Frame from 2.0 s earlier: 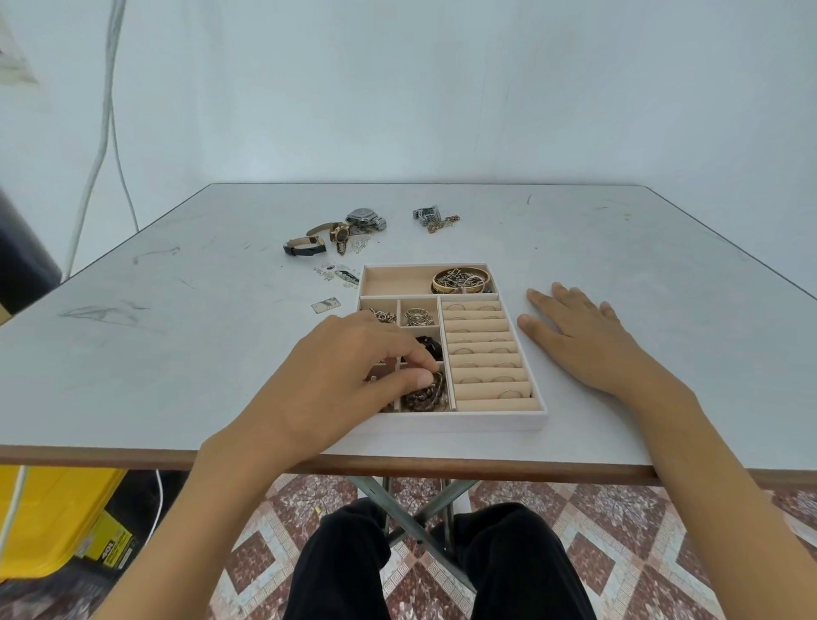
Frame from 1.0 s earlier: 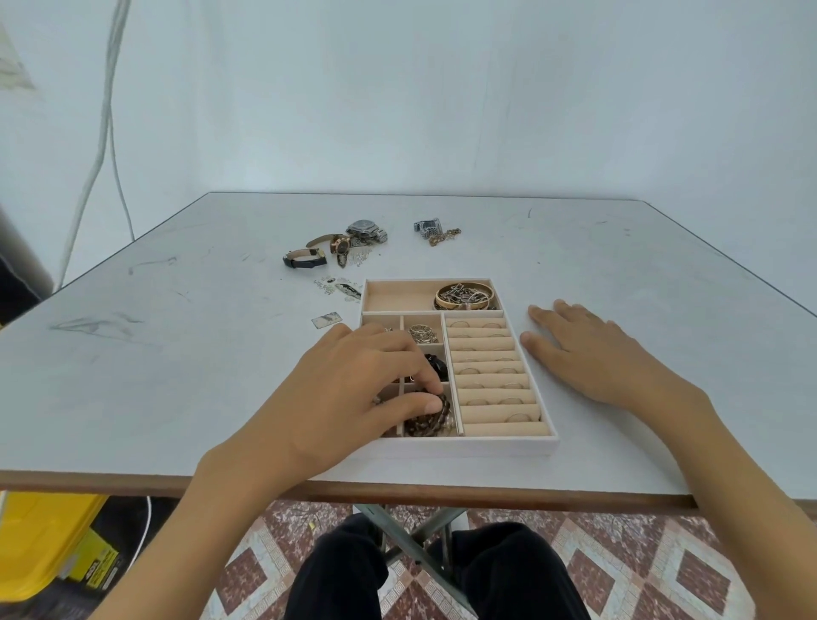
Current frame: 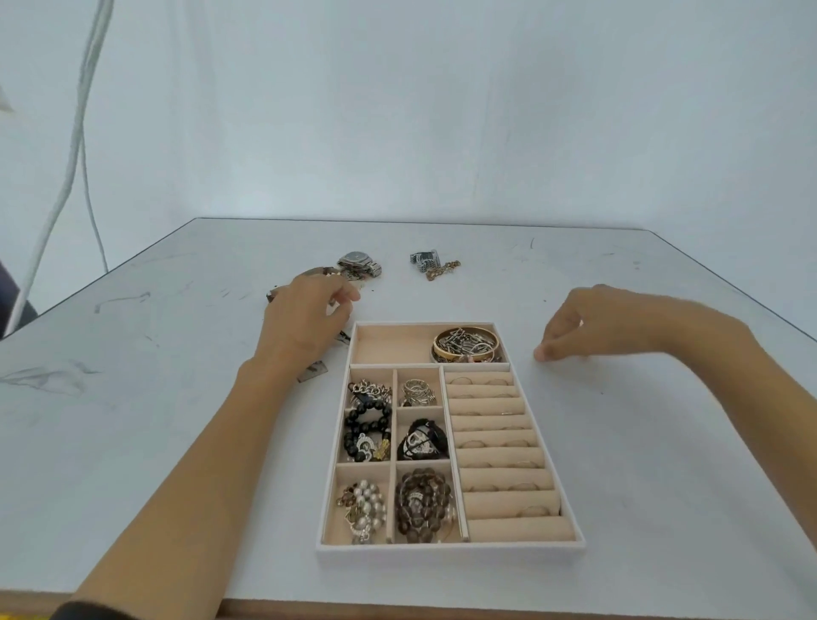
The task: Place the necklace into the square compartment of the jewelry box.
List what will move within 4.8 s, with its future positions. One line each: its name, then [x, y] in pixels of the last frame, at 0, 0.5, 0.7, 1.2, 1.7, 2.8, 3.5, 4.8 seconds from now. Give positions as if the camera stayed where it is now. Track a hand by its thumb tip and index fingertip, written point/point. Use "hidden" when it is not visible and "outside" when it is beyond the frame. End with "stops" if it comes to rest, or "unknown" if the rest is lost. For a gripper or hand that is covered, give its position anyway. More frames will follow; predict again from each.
gold chain necklace: [442, 270] [442, 270] [438, 268] [435, 273] [463, 258] [486, 270] [472, 247] [480, 257]
left hand: [345, 300]/[358, 296] [342, 296]/[359, 294] [341, 294]/[358, 291] [281, 297]/[318, 265] [407, 312]/[435, 318] [362, 321]/[386, 314] [370, 312]/[391, 305] [426, 235]/[419, 236]
right hand: [535, 358]/[549, 368] [463, 268]/[448, 253] [442, 270]/[442, 263] [455, 270]/[456, 267] [472, 241]/[464, 246] [483, 220]/[483, 232] [468, 173]/[503, 197] [473, 190]/[484, 208]

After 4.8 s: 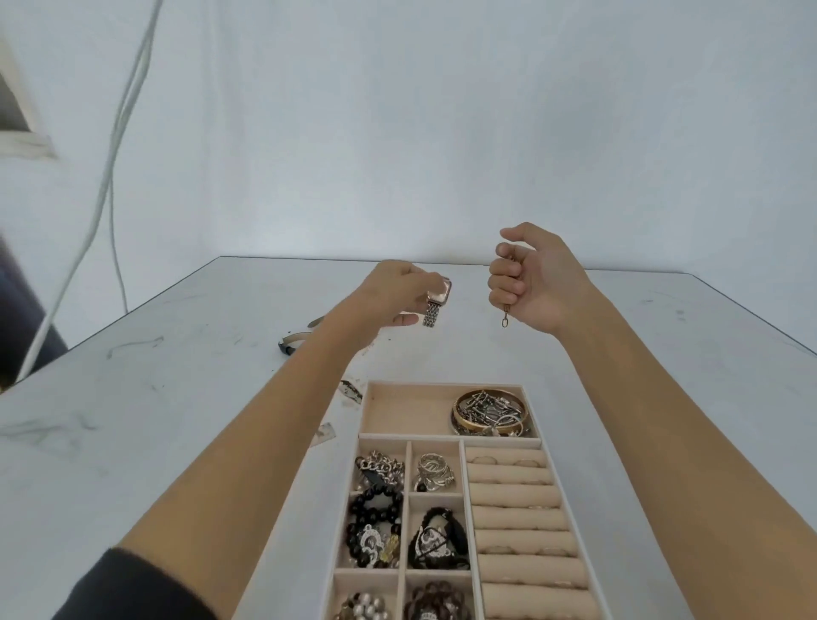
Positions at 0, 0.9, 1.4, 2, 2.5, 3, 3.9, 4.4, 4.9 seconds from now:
gold chain necklace: [506, 314] [499, 404] [417, 525] [324, 592] [344, 575] [353, 570] outside stops
square-faced silver watch: [437, 300] [366, 362] [369, 371] hidden hidden [372, 359] [374, 372] stops
left hand: [446, 285]/[439, 285] [365, 348]/[358, 350] [371, 358]/[369, 360] [358, 378]/[355, 392] [356, 367]/[355, 380] [359, 360]/[358, 366] [375, 359]/[369, 359] [377, 361]/[372, 359] [375, 358]/[373, 353]
right hand: [497, 239]/[510, 259] [479, 316]/[463, 313] [375, 429]/[344, 429] [287, 385]/[220, 386] [311, 394]/[259, 397] [327, 459]/[277, 461] [363, 487]/[353, 489] [405, 521]/[393, 491] [408, 506]/[400, 497]

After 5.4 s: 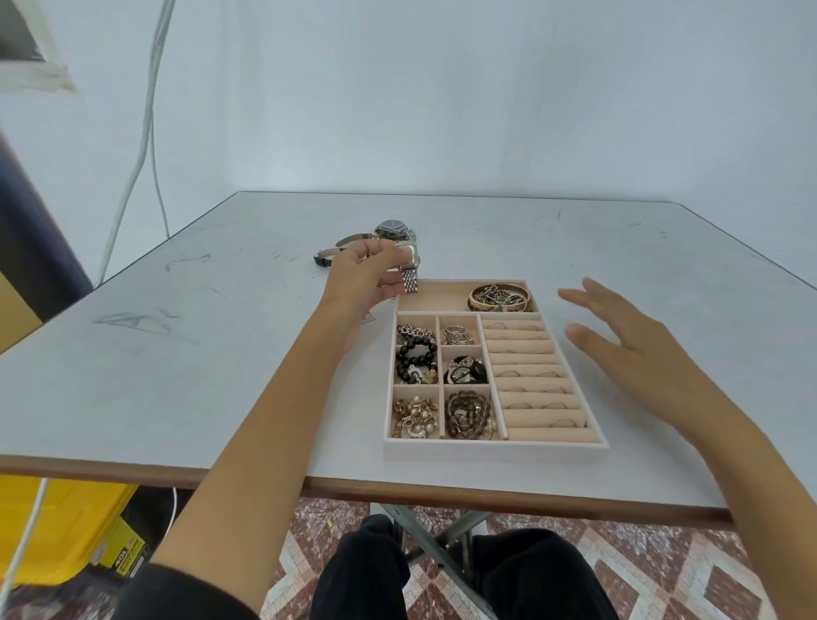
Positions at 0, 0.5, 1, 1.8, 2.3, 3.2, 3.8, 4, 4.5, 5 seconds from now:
square-faced silver watch: [408, 266] [420, 286] [421, 295] [414, 300] [416, 296] [418, 297] [409, 293] [410, 291] [411, 289] [412, 297]
left hand: [412, 256]/[400, 251] [426, 279]/[424, 263] [429, 290]/[427, 287] [419, 273]/[421, 280] [433, 272]/[423, 283] [422, 271]/[424, 278] [431, 285]/[424, 288] [430, 285]/[426, 288] [425, 287]/[426, 285] [412, 270]/[409, 264]
right hand: [566, 323]/[554, 285] [574, 355]/[566, 318] stops

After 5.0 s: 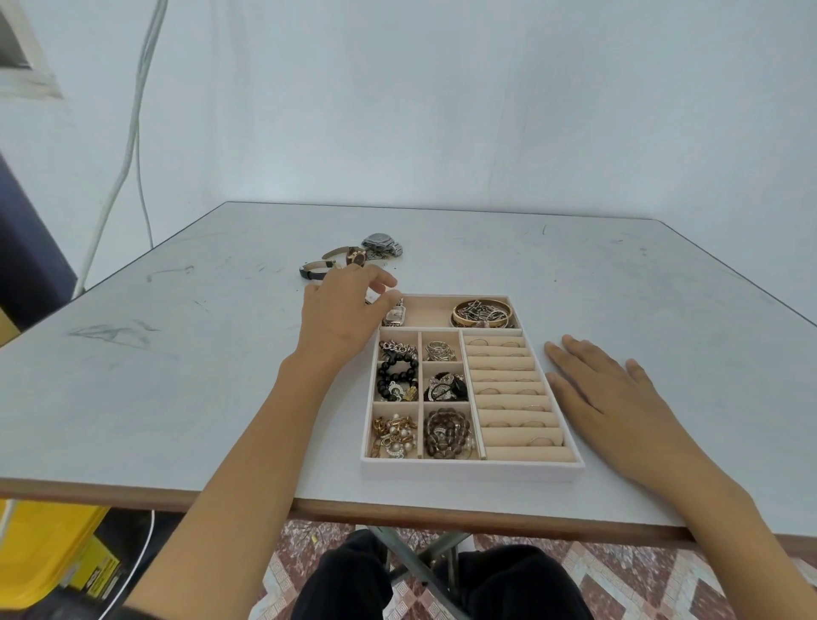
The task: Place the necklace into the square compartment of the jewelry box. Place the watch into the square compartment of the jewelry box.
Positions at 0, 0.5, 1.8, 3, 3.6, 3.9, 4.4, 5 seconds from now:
rose-gold watch with brown strap: [354, 256] [354, 256] [351, 258] [424, 302] [412, 308] stops
gold watch with black strap: [317, 270] [317, 270] [311, 243] [349, 255] [354, 258] [353, 261] [355, 262] [359, 264]
left hand: [396, 285]/[394, 279] [390, 288]/[390, 282] [315, 244]/[316, 242] [353, 256]/[358, 238] [358, 261]/[364, 242] [357, 263]/[364, 244] [360, 268]/[367, 247] [364, 270]/[372, 249]
right hand: [553, 371]/[546, 334] [550, 370]/[544, 334] [359, 252]/[324, 244] [419, 304]/[423, 283] [402, 309]/[410, 296] [410, 311]/[410, 295] [412, 310]/[414, 312] [402, 317]/[410, 313]

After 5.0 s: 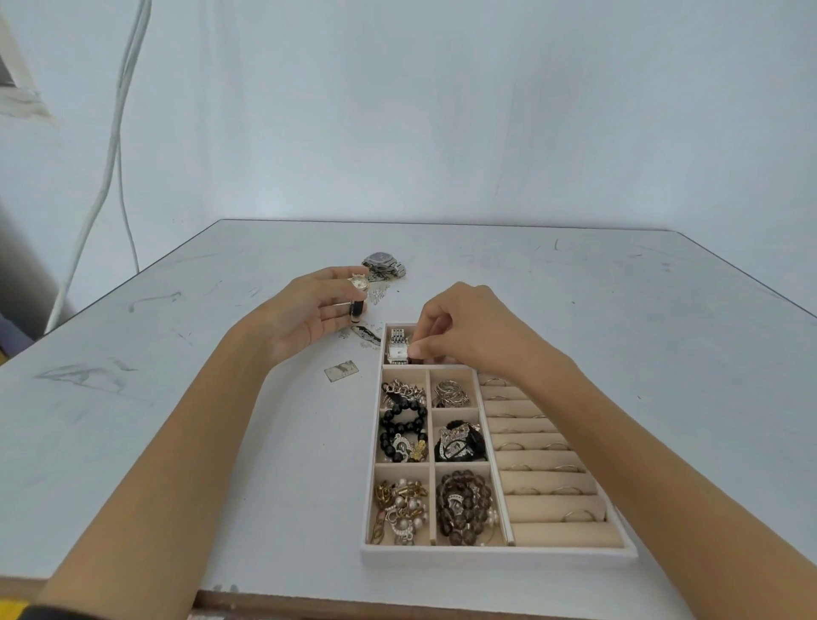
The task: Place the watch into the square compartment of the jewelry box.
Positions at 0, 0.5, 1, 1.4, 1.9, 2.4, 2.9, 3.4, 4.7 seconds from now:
gold watch with black strap: [357, 295] [359, 291] [397, 270] [418, 277] [426, 304] [436, 324] [441, 337] stops
left hand: [364, 297]/[373, 273] [366, 292]/[376, 269] [399, 273]/[411, 245] [414, 262]/[429, 253] [430, 319]/[433, 272] [443, 322]/[445, 289] [452, 325]/[459, 305] [452, 321]/[456, 311] [453, 343]/[457, 316]
right hand: [407, 352]/[416, 347] [442, 317]/[431, 315] [505, 283]/[501, 286] [535, 343]/[528, 333] stops

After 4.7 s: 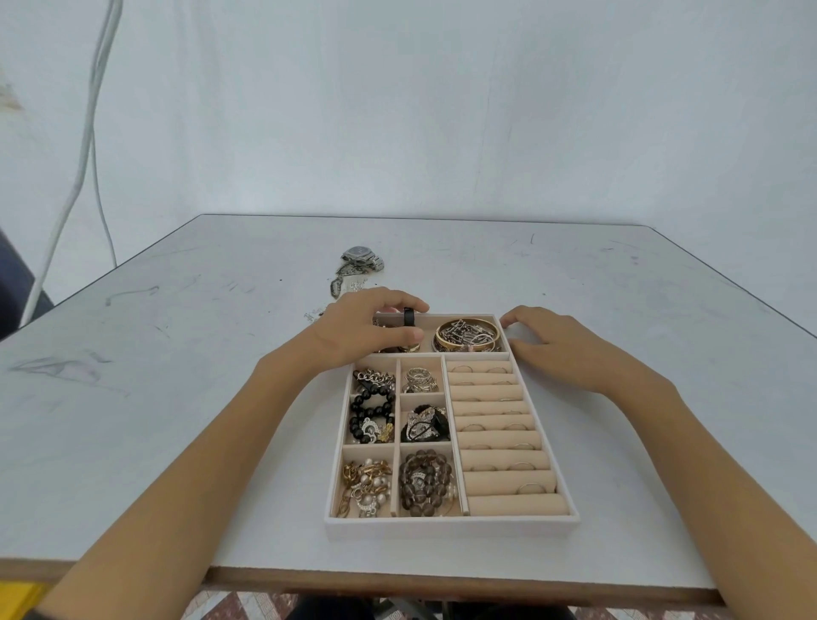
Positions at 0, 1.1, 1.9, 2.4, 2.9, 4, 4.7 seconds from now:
large round steel watch: [361, 260] [361, 260] [361, 260] [345, 261] [395, 233] [420, 324] [428, 328]
left hand: [424, 332]/[429, 307] [322, 318]/[317, 294] [326, 331]/[316, 298] stops
right hand: [504, 334]/[496, 319] [502, 336]/[495, 323] [359, 240]/[377, 256] [348, 281]/[359, 257] [384, 244]/[384, 234] [414, 319]/[417, 316] [421, 311]/[422, 317]

